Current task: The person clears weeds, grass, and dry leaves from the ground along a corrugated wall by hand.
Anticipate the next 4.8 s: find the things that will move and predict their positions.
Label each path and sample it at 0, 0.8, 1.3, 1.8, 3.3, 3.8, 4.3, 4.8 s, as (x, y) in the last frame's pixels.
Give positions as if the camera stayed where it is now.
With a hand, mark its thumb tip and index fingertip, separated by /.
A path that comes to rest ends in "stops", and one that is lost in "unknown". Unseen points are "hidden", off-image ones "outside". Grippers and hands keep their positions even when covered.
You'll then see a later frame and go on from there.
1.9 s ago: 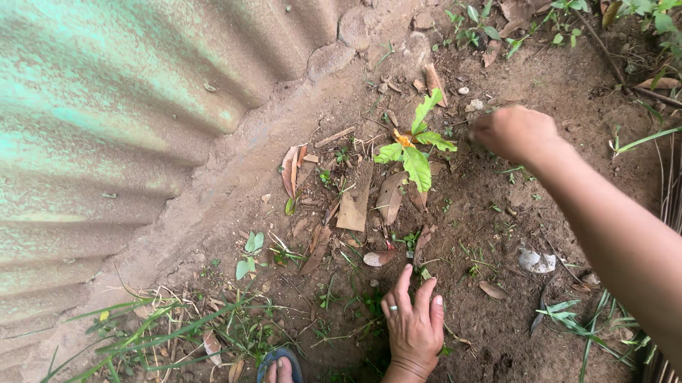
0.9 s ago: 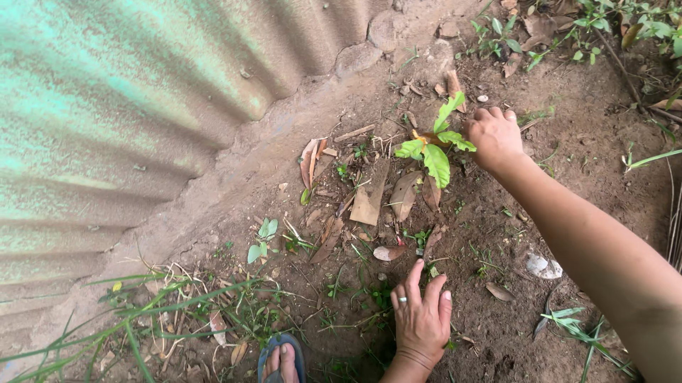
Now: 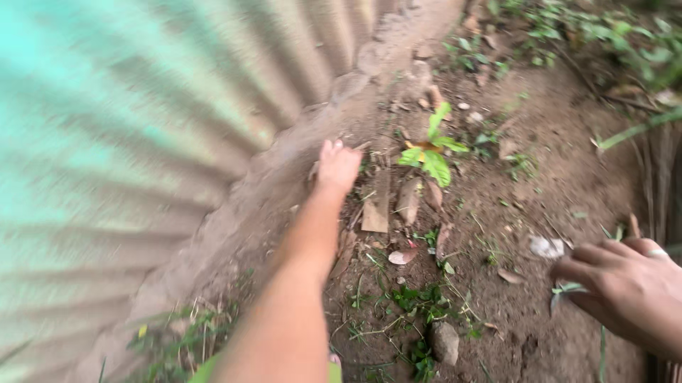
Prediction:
stick broom: (661, 191) (661, 191) (661, 191) (661, 191) outside outside outside outside
left hand: (350, 159)/(351, 163) (370, 172)/(358, 171) (379, 130)/(381, 120) (372, 110)/(368, 102) (441, 212)/(450, 184) (433, 210)/(439, 185) (432, 275)/(434, 255) (458, 354)/(448, 325)
right hand: (563, 296)/(552, 269) outside/(544, 378) outside outside outside outside outside (608, 200)/(615, 203)

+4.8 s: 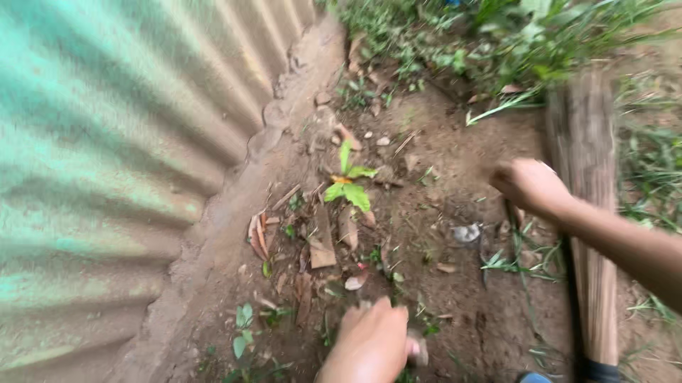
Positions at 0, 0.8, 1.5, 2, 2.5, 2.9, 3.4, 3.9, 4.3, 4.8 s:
light green broad-leaved seedling: (347, 182) (347, 182) (347, 182) (347, 182) (347, 182) (314, 179) (309, 333) (351, 336) stops
left hand: (416, 349)/(404, 326) (418, 320)/(401, 300) (414, 313)/(397, 300) (417, 315)/(399, 300) (414, 315)/(397, 297) (416, 322)/(402, 301) (429, 372)/(414, 354) (422, 366)/(405, 347) (419, 365)/(403, 346) (406, 355)/(397, 352)
right hand: (494, 183)/(499, 183) (373, 162)/(374, 159) (409, 126)/(407, 130) (396, 142)/(402, 137) (387, 163)/(386, 162) (331, 198)/(331, 209) (352, 306)/(346, 311) (394, 244)/(384, 232) (369, 263)/(364, 250) (369, 262)/(365, 250)

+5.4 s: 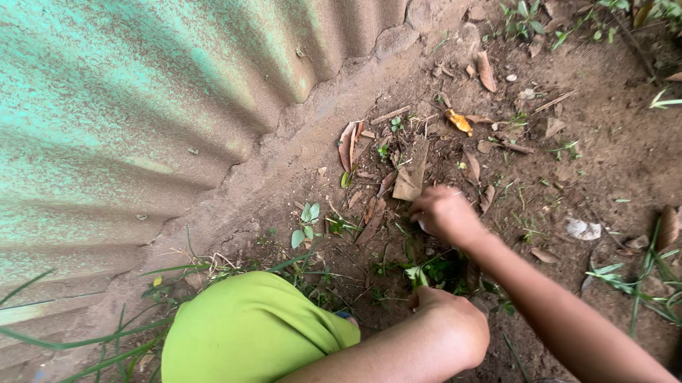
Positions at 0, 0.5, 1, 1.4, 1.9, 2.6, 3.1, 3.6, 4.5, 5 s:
left hand: (456, 349)/(444, 334) (454, 332)/(449, 324) (449, 269)/(435, 257) (438, 219)/(416, 211) (479, 178)/(459, 172) (550, 231)/(533, 217) (560, 237)/(538, 225) (528, 202)/(524, 193) (561, 250)/(545, 251) (622, 270)/(594, 281)
right hand: (418, 214)/(413, 206) (411, 202)/(405, 200) (429, 143)/(429, 140) (410, 117)/(417, 115) (467, 153)/(470, 156) outside outside outside outside outside

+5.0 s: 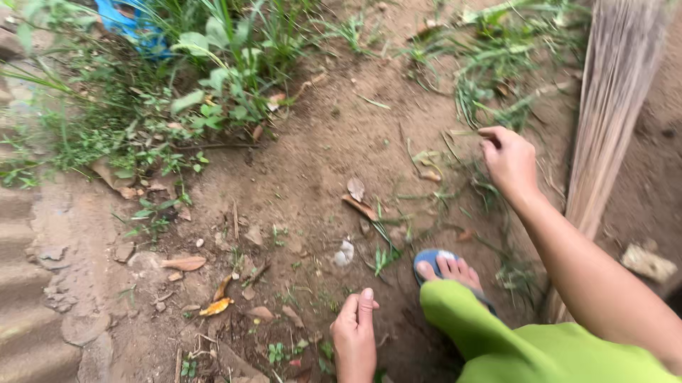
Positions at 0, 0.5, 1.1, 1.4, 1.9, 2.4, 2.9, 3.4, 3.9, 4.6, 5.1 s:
left hand: (367, 293)/(372, 310) (302, 235)/(301, 231) (291, 233)/(287, 219) (306, 211)/(297, 202) (286, 161)/(288, 162) (402, 71)/(400, 54) (423, 38)/(413, 19) (411, 39)/(404, 39) (408, 44)/(399, 46) (407, 65)/(405, 60) (426, 46)/(416, 25)
right hand: (492, 139)/(485, 127) (380, 44)/(376, 39) (304, 99)/(315, 99) (340, 96)/(339, 78) (466, 64)/(467, 60) (442, 33)/(430, 10) (432, 44)/(437, 34) (434, 48)/(434, 32) (426, 105)/(419, 100) (394, 25)/(379, 5) (423, 32)/(419, 14)

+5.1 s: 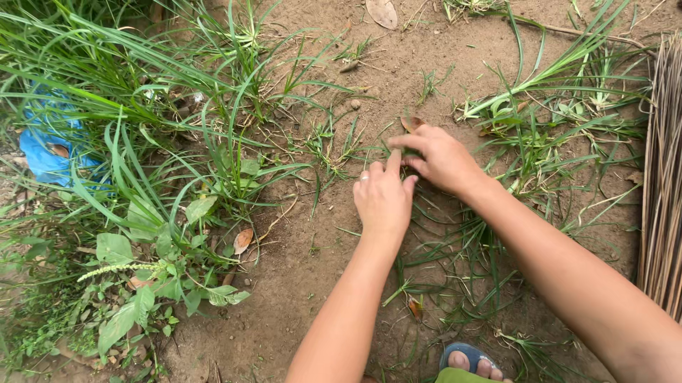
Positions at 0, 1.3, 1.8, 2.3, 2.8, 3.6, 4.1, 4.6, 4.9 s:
grass clump with a pale stem: (496, 200) (496, 200) (496, 200) (496, 200) (541, 215) (511, 204) (453, 302) (432, 310) (432, 310)
left hand: (413, 180)/(396, 153) (403, 183)/(394, 183) (393, 177)/(379, 158) (490, 228)/(493, 222) (540, 188)/(553, 168) (505, 201)/(494, 203) (489, 315)/(476, 324) (384, 337)/(368, 295) (356, 336)/(345, 306)
right hand: (407, 160)/(399, 137) (408, 157)/(406, 152) (444, 96)/(455, 73) (541, 205)/(541, 183) (538, 212)/(537, 201) (511, 199)/(514, 195) (498, 306)/(491, 302) (514, 233)/(493, 210) (438, 199)/(402, 184)

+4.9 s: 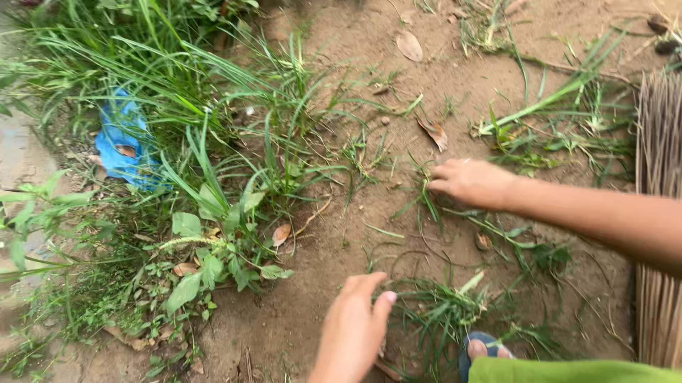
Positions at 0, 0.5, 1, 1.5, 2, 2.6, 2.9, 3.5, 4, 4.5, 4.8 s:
long-bladed grass tuft: (279, 181) (279, 181) (279, 181) (279, 181) (300, 177) (280, 183) (303, 189) (337, 319) (317, 296) (327, 283) (327, 283)
left hand: (391, 297)/(379, 276) (424, 276)/(421, 265) (355, 349)/(348, 327) (230, 312)/(210, 297) (187, 307)/(176, 288) (263, 261)/(271, 266) (286, 261)/(286, 263) (284, 303)/(300, 289) (278, 316)/(274, 303) (284, 339)/(283, 326) (271, 353)/(275, 344)
right hand: (457, 198)/(426, 185) (407, 160)/(408, 164) (403, 259)/(400, 248) (260, 239)/(267, 240) (298, 235)/(293, 229) (295, 232)/(297, 243) (311, 243)/(307, 250) (305, 232)/(292, 223) (276, 219)/(288, 211) (279, 226)/(290, 222) (282, 224)/(302, 221)

